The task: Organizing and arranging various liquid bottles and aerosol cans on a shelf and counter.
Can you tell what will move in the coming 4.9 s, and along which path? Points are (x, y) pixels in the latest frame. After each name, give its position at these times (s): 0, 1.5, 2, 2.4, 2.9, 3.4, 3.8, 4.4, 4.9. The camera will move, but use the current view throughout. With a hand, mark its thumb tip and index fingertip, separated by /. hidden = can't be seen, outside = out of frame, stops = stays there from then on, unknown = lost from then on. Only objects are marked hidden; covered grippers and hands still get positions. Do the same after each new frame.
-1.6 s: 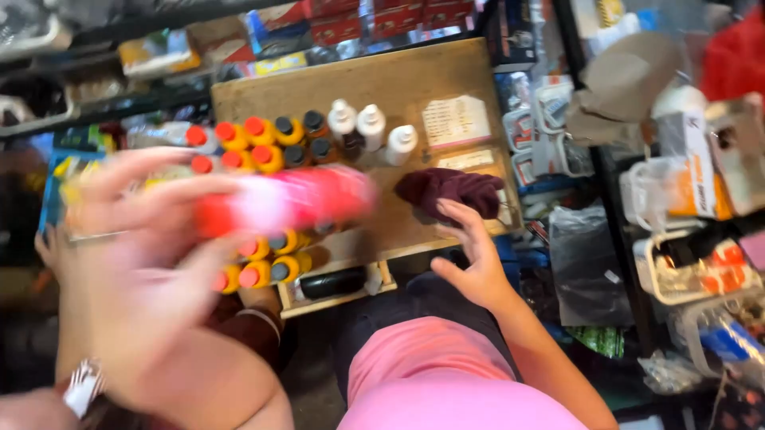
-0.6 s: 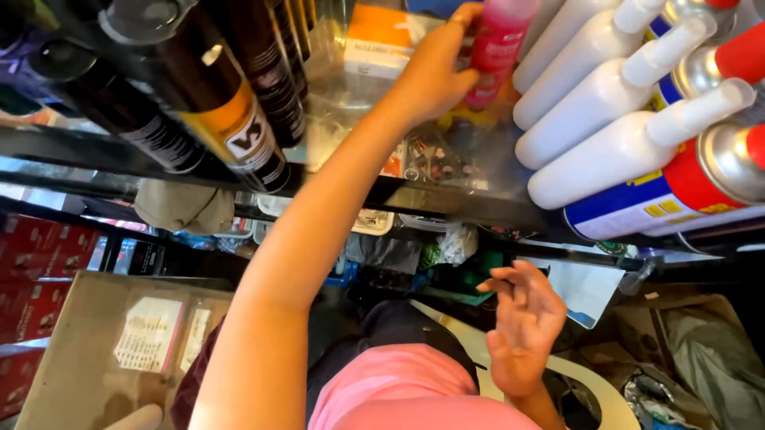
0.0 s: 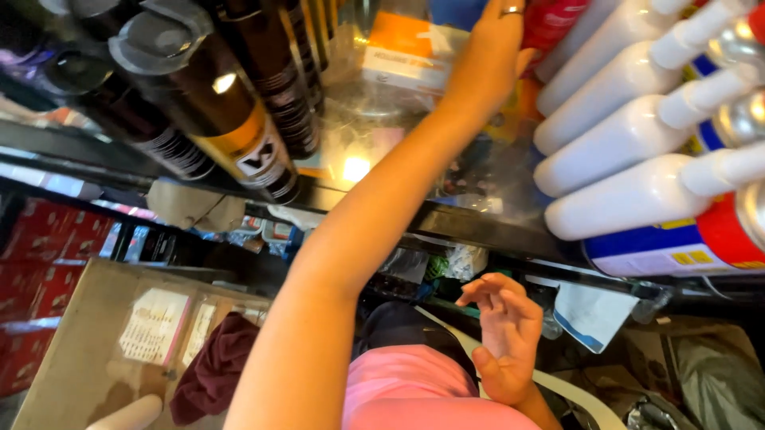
pink bottle with red cap: (552, 24) hidden hidden (540, 43) (540, 43) (540, 43) (540, 43) hidden hidden
blue bottle with red cap: hidden outside outside (414, 247) (563, 77) (558, 62) (558, 62) hidden hidden
left hand: (531, 54)/outside outside outside (391, 320)/(367, 269) (543, 117)/(551, 67) (547, 127)/(522, 43) (312, 331)/(296, 326) outside outside
right hand: (475, 348)/(504, 294) outside outside (397, 335)/(428, 268) (535, 351)/(554, 298) (516, 344)/(521, 293) (405, 367)/(376, 334) outside outside

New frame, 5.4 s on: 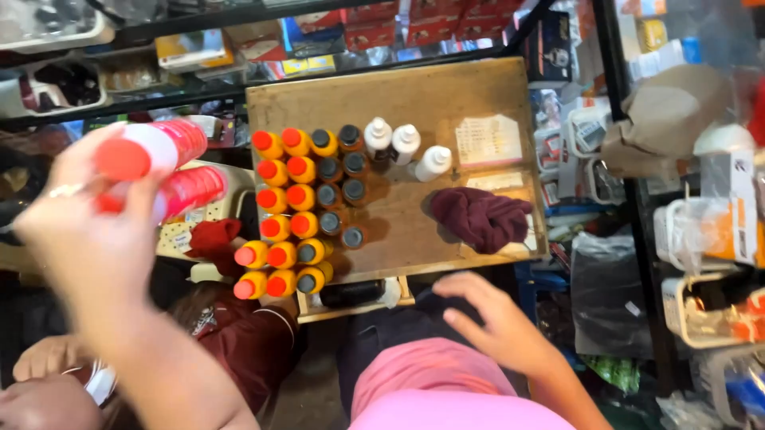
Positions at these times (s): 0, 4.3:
pair of pink bottles with red caps: (165, 167) outside
left hand: (160, 172)/(117, 129) outside
right hand: (449, 318)/(439, 292) outside

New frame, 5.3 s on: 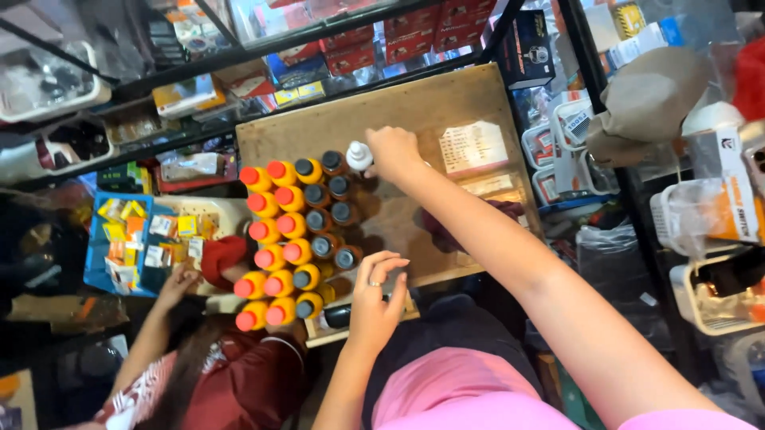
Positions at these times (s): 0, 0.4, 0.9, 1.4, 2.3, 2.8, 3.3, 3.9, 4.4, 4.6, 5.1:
white spray bottle: (360, 160) (354, 153) (675, 259) outside outside outside outside stops
left hand: (405, 276)/(409, 263) (405, 270)/(411, 255) (559, 267)/(593, 221) outside outside outside outside outside outside outside (716, 406)/(753, 339)
right hand: (368, 179)/(373, 140) (351, 153)/(360, 139) (680, 256)/outside outside outside outside outside outside outside outside outside

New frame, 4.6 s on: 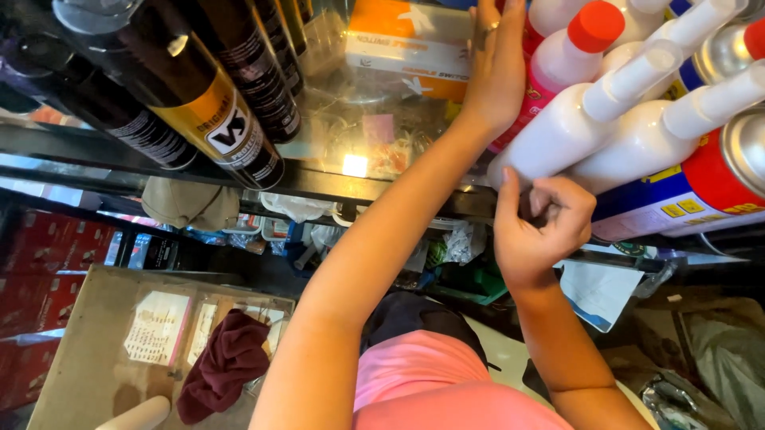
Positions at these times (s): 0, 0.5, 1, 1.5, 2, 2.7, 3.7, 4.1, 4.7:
white spray bottle: hidden hidden outside outside outside (726, 346) (728, 264) (734, 259) hidden
left hand: (516, 8)/outside (242, 321)/(223, 258) outside outside outside (608, 384)/(609, 308) (630, 324)/(648, 274) (566, 317)/(573, 296) (371, 419)/(360, 404)
right hand: (511, 177)/(548, 188) (351, 345)/(356, 329) outside outside (187, 429)/(140, 413) (657, 361)/outside (652, 287)/outside (653, 340)/(702, 356) (383, 422)/(368, 412)

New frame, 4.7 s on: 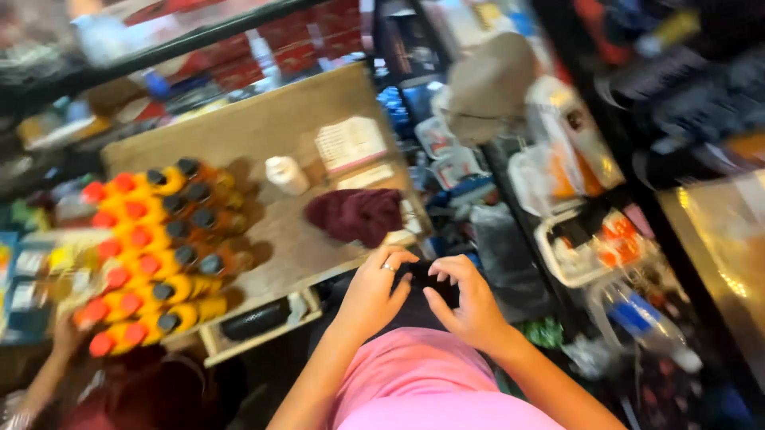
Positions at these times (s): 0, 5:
orange bottle with red cap: (105, 311) (748, 356)
left hand: (410, 277)/(417, 261) outside

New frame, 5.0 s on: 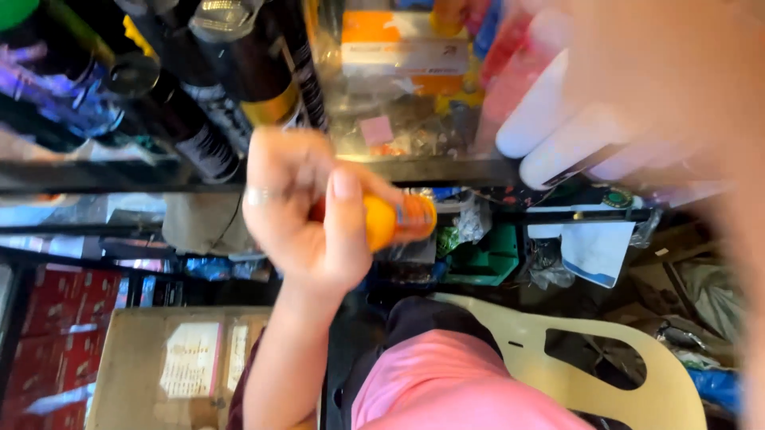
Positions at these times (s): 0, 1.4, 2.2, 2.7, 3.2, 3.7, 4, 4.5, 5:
orange bottle with red cap: (388, 220) (464, 20) (474, 15) hidden hidden hidden hidden hidden hidden
left hand: (352, 164)/(331, 163) (450, 51)/outside (457, 70)/(438, 5) (307, 415)/(271, 418) outside outside outside outside outside

